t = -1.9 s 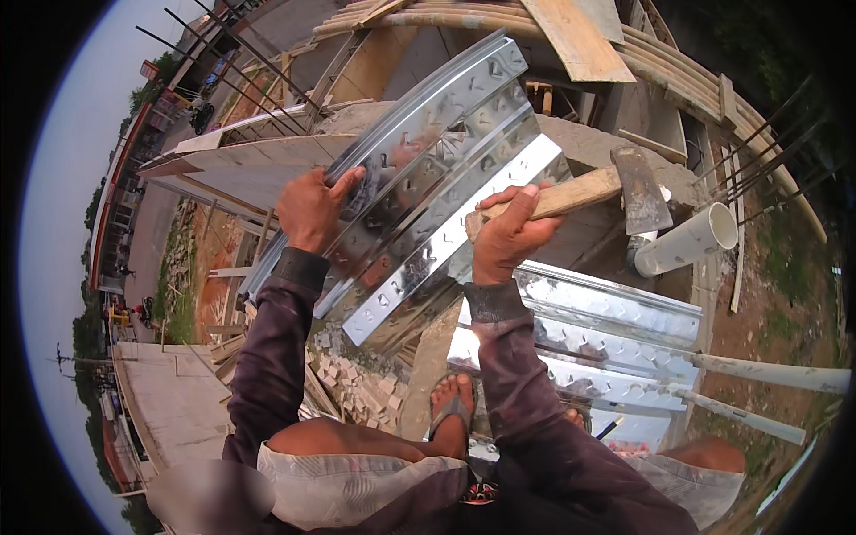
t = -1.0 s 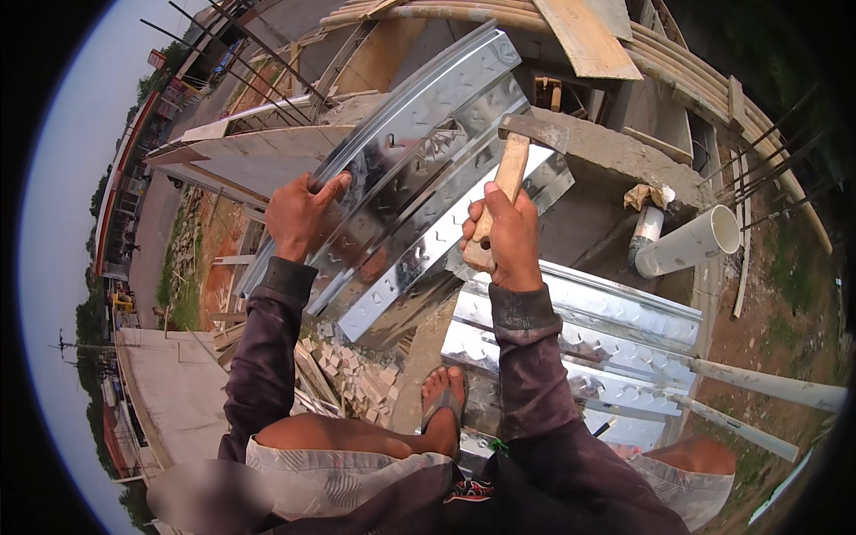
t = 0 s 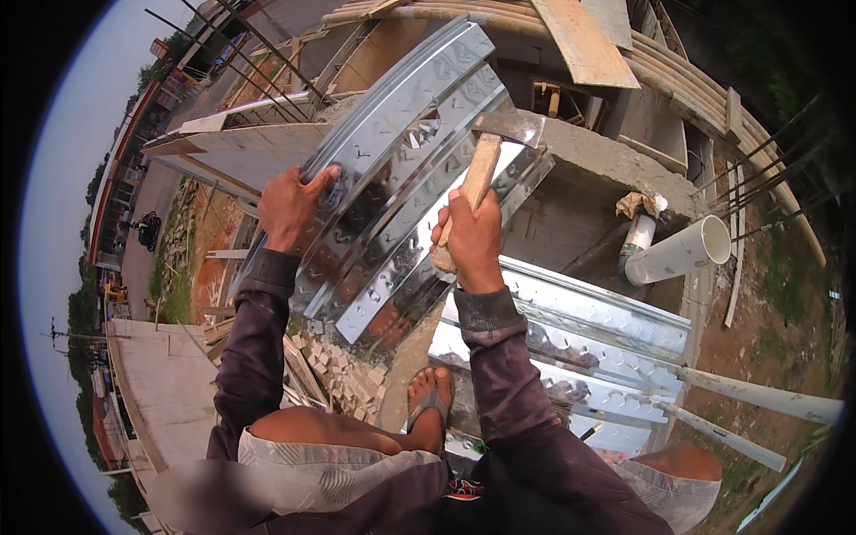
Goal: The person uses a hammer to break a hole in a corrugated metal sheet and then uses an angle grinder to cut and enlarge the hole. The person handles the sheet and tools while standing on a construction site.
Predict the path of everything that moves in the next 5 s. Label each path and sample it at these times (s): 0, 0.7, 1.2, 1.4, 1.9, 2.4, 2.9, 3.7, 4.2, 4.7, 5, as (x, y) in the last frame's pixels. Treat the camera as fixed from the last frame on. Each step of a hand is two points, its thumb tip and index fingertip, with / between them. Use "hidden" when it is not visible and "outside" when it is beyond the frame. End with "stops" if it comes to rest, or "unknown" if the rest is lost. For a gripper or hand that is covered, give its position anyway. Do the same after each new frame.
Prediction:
corrugated metal sheet with a star-cut hole: (392, 185) (394, 185) (404, 195) (402, 193) (407, 189) (393, 157) (400, 149) (387, 144) (440, 213) stops
wooden-handled hatchet hammer: (481, 174) (498, 174) (509, 231) (509, 159) (485, 179) (527, 207) (531, 133) (521, 174) (627, 134) (518, 262) (519, 284)
left hand: (339, 170)/(308, 190) (348, 164)/(318, 179) (361, 175)/(325, 181) (363, 179)/(328, 185) (349, 179)/(320, 183) (325, 154)/(312, 161) (351, 142)/(328, 153) (325, 133)/(311, 143) (399, 273)/(400, 269) (420, 294)/(423, 287) (422, 292)/(425, 286)
right hand: (456, 190)/(457, 196) (476, 208)/(486, 204) (505, 176)/(511, 169) (544, 170)/(548, 165) (530, 180)/(530, 174) (561, 213)/(568, 207) (495, 144)/(489, 147) (501, 177)/(500, 184) (609, 148)/(607, 160) (561, 258)/(559, 252) (557, 283)/(554, 274)

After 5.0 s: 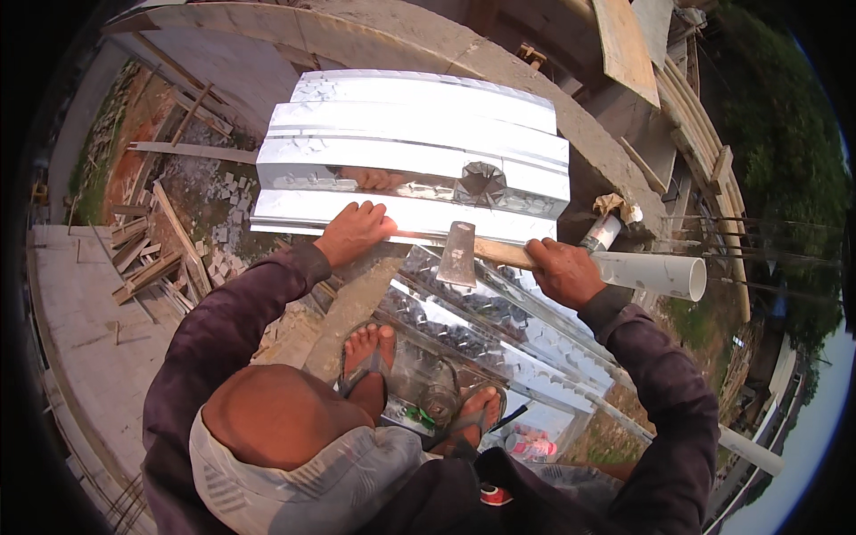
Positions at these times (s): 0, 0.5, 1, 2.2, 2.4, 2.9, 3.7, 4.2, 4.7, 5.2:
corrugated metal sheet with a star-cut hole: (415, 151) (435, 159) (423, 158) (407, 135) (407, 133) (391, 145) (393, 133) (388, 140) stops
wooden-handled hatchet hammer: (495, 253) (524, 235) (507, 245) (534, 227) (491, 240) (545, 234) (488, 233) (521, 240) (500, 250) (512, 251)
left hand: (375, 232)/(381, 226) (387, 220)/(387, 203) (412, 84)/(393, 64) (399, 27)/(362, 34) (403, 25)/(366, 33) (372, 31)/(338, 45) (382, 20)/(345, 32) (374, 24)/(336, 39) (367, 22)/(327, 37) (360, 21)/(319, 37)
right hand: (536, 264)/(536, 254) (522, 275)/(537, 273) (506, 281)/(519, 281) (514, 269)/(517, 274) (478, 282)/(485, 286) (515, 252)/(509, 259) (477, 259)/(477, 269) (503, 249)/(492, 254) (475, 238)/(469, 247) (484, 248)/(480, 253)

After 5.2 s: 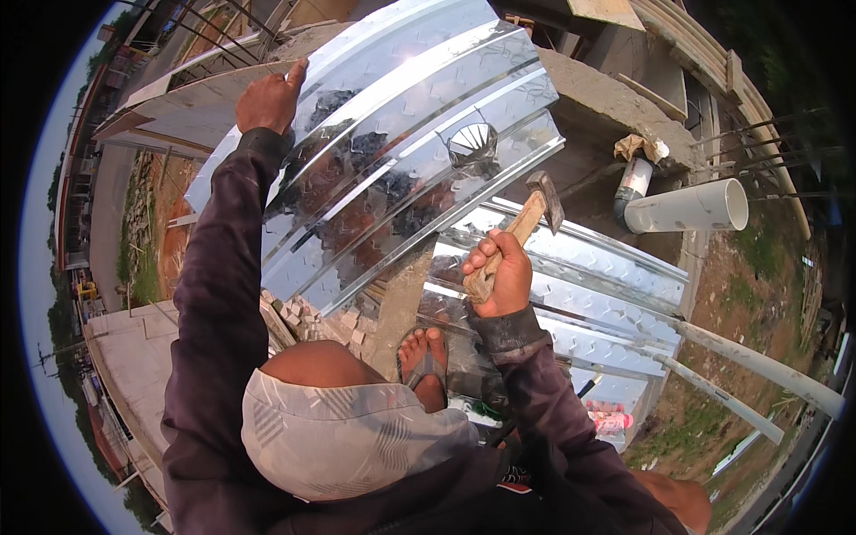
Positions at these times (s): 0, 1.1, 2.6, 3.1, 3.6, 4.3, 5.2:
corrugated metal sheet with a star-cut hole: (377, 150) (374, 139) (368, 130) (367, 128) (381, 115) (510, 171) (510, 167)
wooden-handled hatchet hammer: (524, 225) (476, 219) (505, 184) (498, 182) (666, 203) (622, 292) (592, 291)
left hand: (307, 60)/(283, 87) (282, 84)/(261, 114) (299, 41)/(275, 67) (301, 43)/(274, 68) (296, 2)/(269, 30) (479, 17)/(437, 31) (456, 305)/(437, 291)
right hand: (495, 229)/(492, 235) (453, 206)/(450, 215) (533, 211)/(538, 189) (527, 193)/(531, 178) (672, 251)/(682, 243) (620, 325)/(630, 309) (614, 323)/(623, 298)

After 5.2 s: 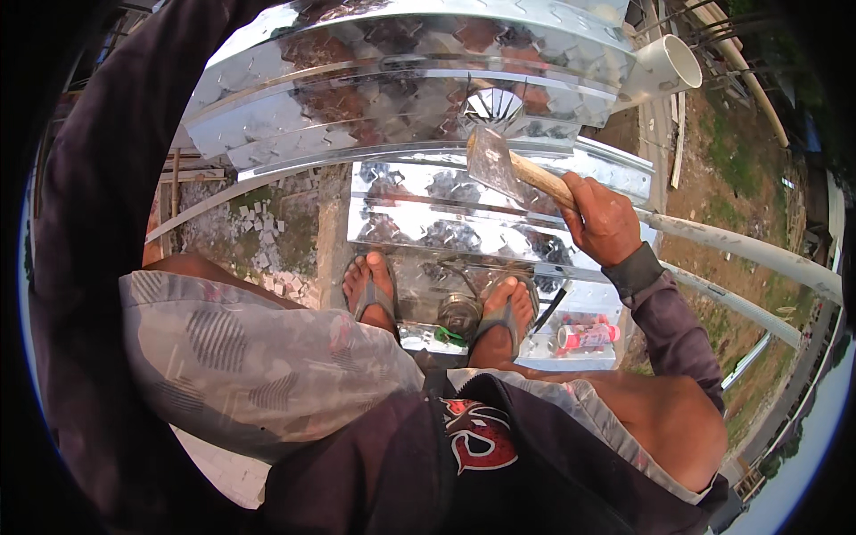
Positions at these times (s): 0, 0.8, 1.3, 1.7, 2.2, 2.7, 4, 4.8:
corrugated metal sheet with a star-cut hole: (408, 67) (415, 63) (405, 74) (405, 80) (399, 85) (402, 86) (421, 40) outside
wooden-handled hatchet hammer: (528, 177) (509, 179) (512, 139) (503, 152) (509, 137) (508, 134) (504, 183) (749, 132)
left hand: (377, 221)/(360, 214) (368, 253)/(350, 259) (367, 253)/(350, 259) (370, 259)/(354, 265) (373, 259)/(359, 265) (376, 265)/(364, 273) outside unknown
right hand: (563, 210)/(567, 179) (542, 218)/(556, 197) (539, 186)/(553, 173) (536, 200)/(549, 185) (533, 174)/(546, 165) (541, 178)/(555, 171) (508, 230)/(514, 224) (706, 116)/(701, 88)

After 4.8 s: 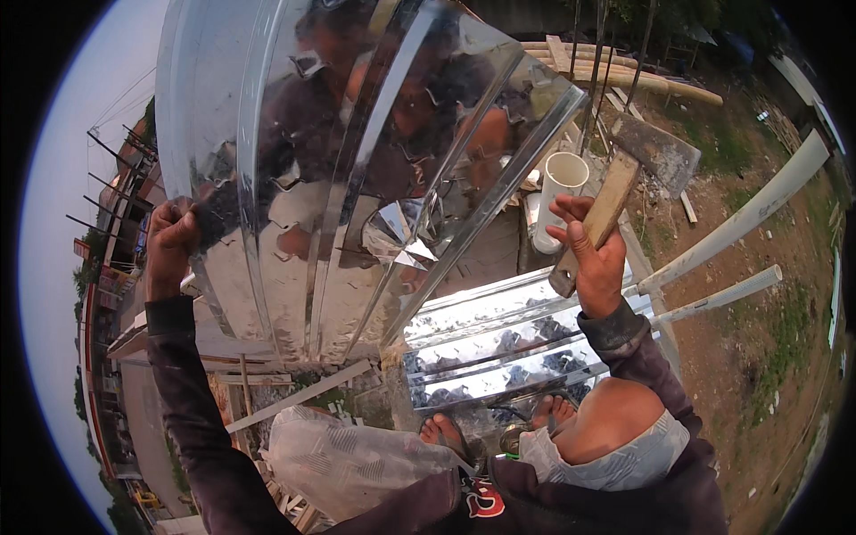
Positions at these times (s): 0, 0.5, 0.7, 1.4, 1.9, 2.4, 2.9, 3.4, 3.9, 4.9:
corrugated metal sheet with a star-cut hole: (348, 181) (377, 169) (365, 167) (307, 185) (214, 185) (321, 246) (330, 247) (329, 247) (326, 239) (324, 237)
wooden-handled hatchet hammer: (615, 194) (560, 115) (550, 107) (449, 71) (220, 81) (278, 238) (351, 257) (379, 238) (378, 256) (377, 215)
left hand: (192, 212)/(193, 214) (280, 246)/(285, 246) (284, 245)/(288, 237) (237, 99)/(226, 95) (144, 222)/(152, 214) (275, 313)/(271, 308) (281, 315)/(277, 311) (284, 316)/(283, 312) (283, 311)/(282, 308) (277, 305)/(272, 304)
right hand: (574, 221)/(572, 197) (508, 152)/(516, 143) (485, 151)/(503, 140) (391, 139)/(416, 125) (235, 139)/(244, 111) (309, 248)/(300, 223) (374, 296)/(375, 275) (378, 292)/(381, 273) (390, 297)/(391, 278) (371, 259)/(386, 268)

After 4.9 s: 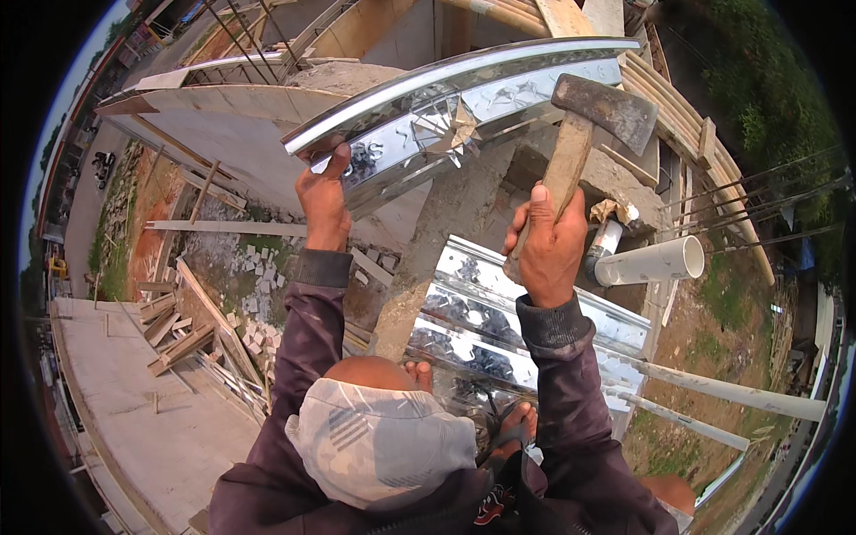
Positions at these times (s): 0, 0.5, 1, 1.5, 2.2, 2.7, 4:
corrugated metal sheet with a star-cut hole: (461, 118) (463, 108) (436, 110) (444, 125) (444, 131) (453, 128) (474, 115)
wooden-handled hatchet hammer: (567, 160) (494, 180) (522, 156) (491, 202) (550, 181) (567, 195) (511, 188)
left hand: (347, 147)/(336, 142) (344, 143)/(328, 134) (328, 131)/(296, 121) (344, 158)/(322, 146) (333, 167)/(322, 157) (340, 167)/(334, 161) (359, 144)/(346, 133)
right hand: (526, 193)/(525, 210) (489, 220)/(494, 232) (512, 181)/(512, 198) (490, 233)/(494, 244) (533, 222)/(538, 233) (533, 228)/(540, 241) (515, 227)/(526, 214)

